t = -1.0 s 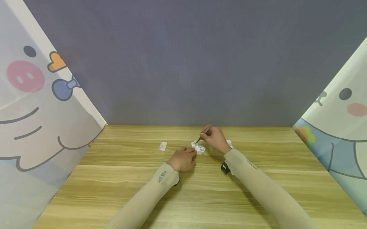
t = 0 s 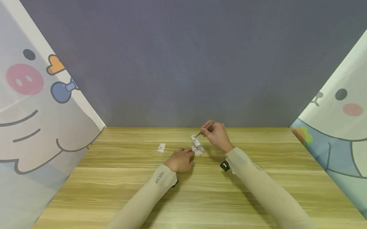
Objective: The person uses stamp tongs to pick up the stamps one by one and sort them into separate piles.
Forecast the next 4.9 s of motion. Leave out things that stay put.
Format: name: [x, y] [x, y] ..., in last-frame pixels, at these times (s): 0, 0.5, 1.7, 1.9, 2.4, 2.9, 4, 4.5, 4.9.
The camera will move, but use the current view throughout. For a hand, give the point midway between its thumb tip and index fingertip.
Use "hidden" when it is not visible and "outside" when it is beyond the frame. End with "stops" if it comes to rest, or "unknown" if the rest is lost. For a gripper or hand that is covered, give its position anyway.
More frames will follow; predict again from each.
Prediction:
metal stamp tongs: [204, 130] [199, 129] [171, 133] [170, 133] [181, 128] [200, 128] [233, 133] [233, 134] [226, 133]
small white stamp: [196, 140] [191, 139] [164, 145] [163, 146] [173, 140] [192, 139] [225, 145] stops
left hand: [195, 160] [186, 158] [161, 154] [161, 154] [166, 156] [174, 157] [186, 159] [189, 158] [195, 158]
right hand: [202, 130] [196, 129] [168, 134] [167, 134] [178, 128] [197, 128] [233, 135] [232, 136] [224, 135]

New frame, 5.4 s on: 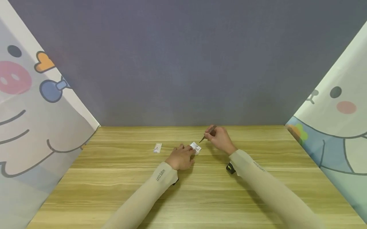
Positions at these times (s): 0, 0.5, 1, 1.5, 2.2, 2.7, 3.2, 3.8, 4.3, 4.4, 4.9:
metal stamp tongs: [206, 135] [200, 134] [200, 133] [210, 127] [228, 130] [232, 132] [217, 136] [204, 138] stops
small white stamp: [196, 146] [195, 147] [195, 146] [203, 140] [220, 141] [221, 142] hidden hidden hidden hidden hidden
right hand: [205, 136] [198, 135] [198, 134] [207, 128] [226, 131] [231, 133] [216, 136] [202, 139] stops

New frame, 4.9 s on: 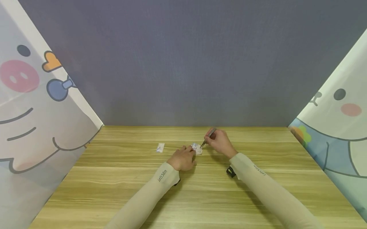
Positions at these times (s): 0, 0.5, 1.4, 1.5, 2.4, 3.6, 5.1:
metal stamp tongs: [208, 138] [206, 138] [214, 130] [215, 130] [193, 128] [171, 137] [206, 140]
small white stamp: [197, 148] [198, 148] [201, 139] [201, 139] [181, 137] [161, 148] [164, 147]
left hand: [196, 160] [196, 160] [196, 160] [196, 160] [174, 153] [161, 160] [189, 158]
right hand: [205, 139] [204, 140] [211, 131] [212, 130] [190, 128] [168, 138] [204, 141]

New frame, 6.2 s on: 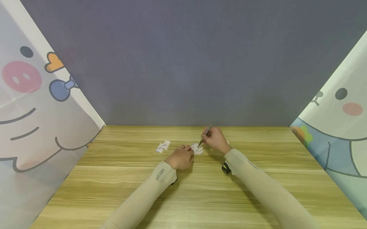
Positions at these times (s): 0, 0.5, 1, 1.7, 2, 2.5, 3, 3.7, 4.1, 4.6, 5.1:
metal stamp tongs: [204, 137] [203, 135] [209, 129] [203, 127] [192, 129] [177, 131] [173, 134] [185, 131] [199, 133] [208, 138] [208, 138]
small white stamp: [196, 148] [194, 147] [197, 141] [191, 138] [181, 141] [167, 144] stops
left hand: [194, 160] [195, 159] [195, 160] [185, 154] [174, 150] [164, 149] [165, 157] [166, 154] [176, 153] [194, 154] [196, 160]
right hand: [202, 137] [201, 135] [206, 129] [199, 128] [188, 129] [173, 131] [170, 134] [183, 130] [198, 132] [206, 139] [206, 140]

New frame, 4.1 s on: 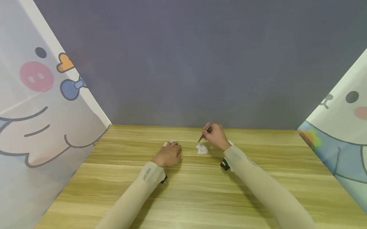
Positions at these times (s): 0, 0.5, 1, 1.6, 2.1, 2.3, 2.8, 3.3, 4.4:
metal stamp tongs: [204, 134] [213, 139] [213, 139] [211, 134] [207, 136] [207, 135] [212, 128] [209, 127] [177, 133]
small white stamp: hidden [201, 148] [201, 148] [201, 148] [198, 147] [198, 147] [200, 139] [197, 138] [170, 144]
left hand: [181, 153] [199, 155] [201, 161] [202, 161] [202, 161] [201, 161] [201, 161] [191, 156] [168, 152]
right hand: [203, 133] [211, 140] [211, 141] [209, 135] [205, 136] [204, 136] [209, 128] [206, 127] [173, 134]

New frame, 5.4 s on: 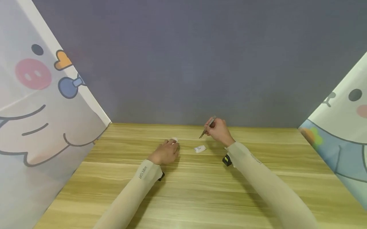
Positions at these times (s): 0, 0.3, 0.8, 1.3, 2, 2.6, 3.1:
metal stamp tongs: [207, 128] [213, 134] [211, 136] [212, 135] [198, 126] [180, 130] [180, 131]
small white stamp: [200, 149] [200, 149] [202, 149] [201, 148] [185, 138] [173, 143] [172, 142]
left hand: [179, 151] [195, 158] [198, 160] [198, 160] [179, 145] [171, 148] [171, 152]
right hand: [205, 128] [212, 135] [209, 138] [210, 136] [195, 127] [177, 130] [178, 131]

